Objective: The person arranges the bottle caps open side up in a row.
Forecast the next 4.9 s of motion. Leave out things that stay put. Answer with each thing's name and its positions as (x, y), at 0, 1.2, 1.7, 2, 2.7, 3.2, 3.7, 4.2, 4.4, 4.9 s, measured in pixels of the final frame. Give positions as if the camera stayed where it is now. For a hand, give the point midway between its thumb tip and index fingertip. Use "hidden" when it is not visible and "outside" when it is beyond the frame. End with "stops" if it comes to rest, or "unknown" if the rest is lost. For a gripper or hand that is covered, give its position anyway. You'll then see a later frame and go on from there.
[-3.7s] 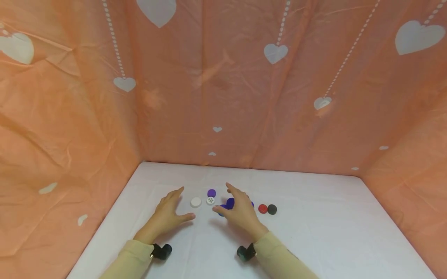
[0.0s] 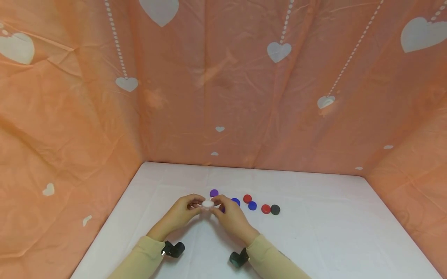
plain white bottle cap: (207, 204) (204, 210) (203, 219) (202, 221) (201, 222) (201, 224) (201, 223) (201, 223) (201, 223) hidden
left hand: (202, 205) (197, 209) (196, 216) (197, 217) (198, 224) (197, 223) (196, 223) (194, 221) (197, 216) (216, 212)
right hand: (207, 205) (205, 213) (204, 221) (204, 222) (203, 225) (203, 225) (203, 226) (208, 222) (221, 216) (228, 212)

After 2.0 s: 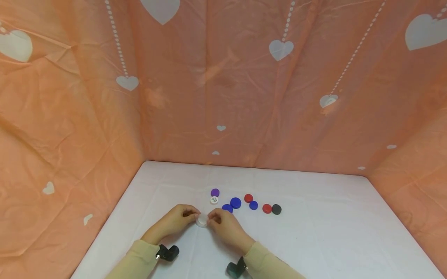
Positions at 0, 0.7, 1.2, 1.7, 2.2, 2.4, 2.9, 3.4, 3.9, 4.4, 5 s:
left hand: (197, 216) (199, 224) (198, 222) (197, 222) (195, 221) (198, 215) (217, 212) (221, 213) (222, 214) (221, 214) (220, 210)
right hand: (205, 222) (204, 224) (204, 225) (204, 225) (208, 222) (221, 216) (229, 212) (229, 212) (228, 212) (227, 214) (225, 211)

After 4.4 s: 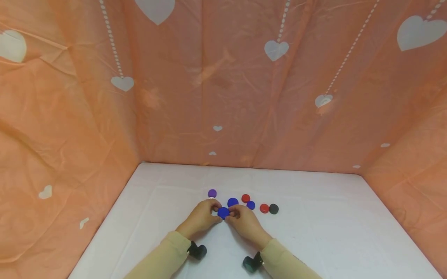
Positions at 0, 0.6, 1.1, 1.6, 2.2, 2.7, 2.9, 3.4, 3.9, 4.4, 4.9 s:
large blue bottle cap: (223, 212) (222, 209) (216, 216) (216, 216) (216, 213) (216, 213) (216, 213) (214, 213) (214, 214) (212, 213) (212, 220)
left hand: (218, 214) (217, 211) (212, 217) (211, 217) (210, 212) (208, 211) (208, 211) (207, 210) (207, 211) (206, 215) (207, 222)
right hand: (224, 215) (222, 212) (216, 218) (217, 218) (218, 215) (218, 214) (218, 213) (216, 212) (213, 215) (211, 216) (211, 221)

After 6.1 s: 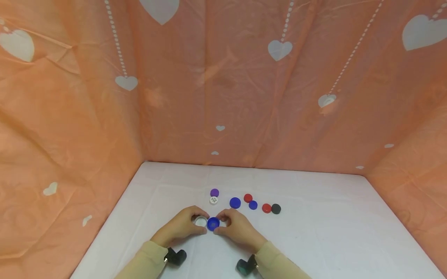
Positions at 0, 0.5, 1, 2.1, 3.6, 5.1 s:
large blue bottle cap: (235, 203) (235, 203) (235, 203) (236, 203) (232, 207) (228, 211)
left hand: (205, 225) (211, 214) (226, 204) (231, 204) (229, 207) (224, 212)
right hand: (212, 225) (228, 211) (235, 207) (236, 207) (234, 209) (229, 212)

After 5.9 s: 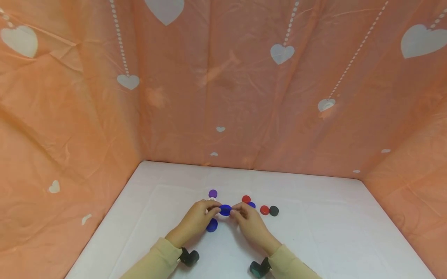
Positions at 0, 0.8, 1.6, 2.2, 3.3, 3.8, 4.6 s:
large blue bottle cap: (226, 210) (225, 210) (224, 217) (224, 223) stops
left hand: (219, 209) (219, 207) (220, 219) (217, 227) (213, 217) (206, 200) (206, 205)
right hand: (228, 212) (227, 211) (223, 220) (223, 224) (222, 219) (214, 202) (213, 206)

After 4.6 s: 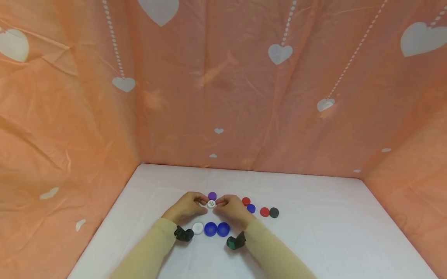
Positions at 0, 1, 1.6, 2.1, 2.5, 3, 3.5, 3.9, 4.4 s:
white bottle cap with printed code: (211, 204) (212, 205) (211, 203) (218, 206) (222, 209) stops
left hand: (205, 207) (208, 206) (207, 204) (215, 207) (219, 209) stops
right hand: (212, 209) (212, 208) (211, 205) (218, 205) (223, 208) (225, 207) stops

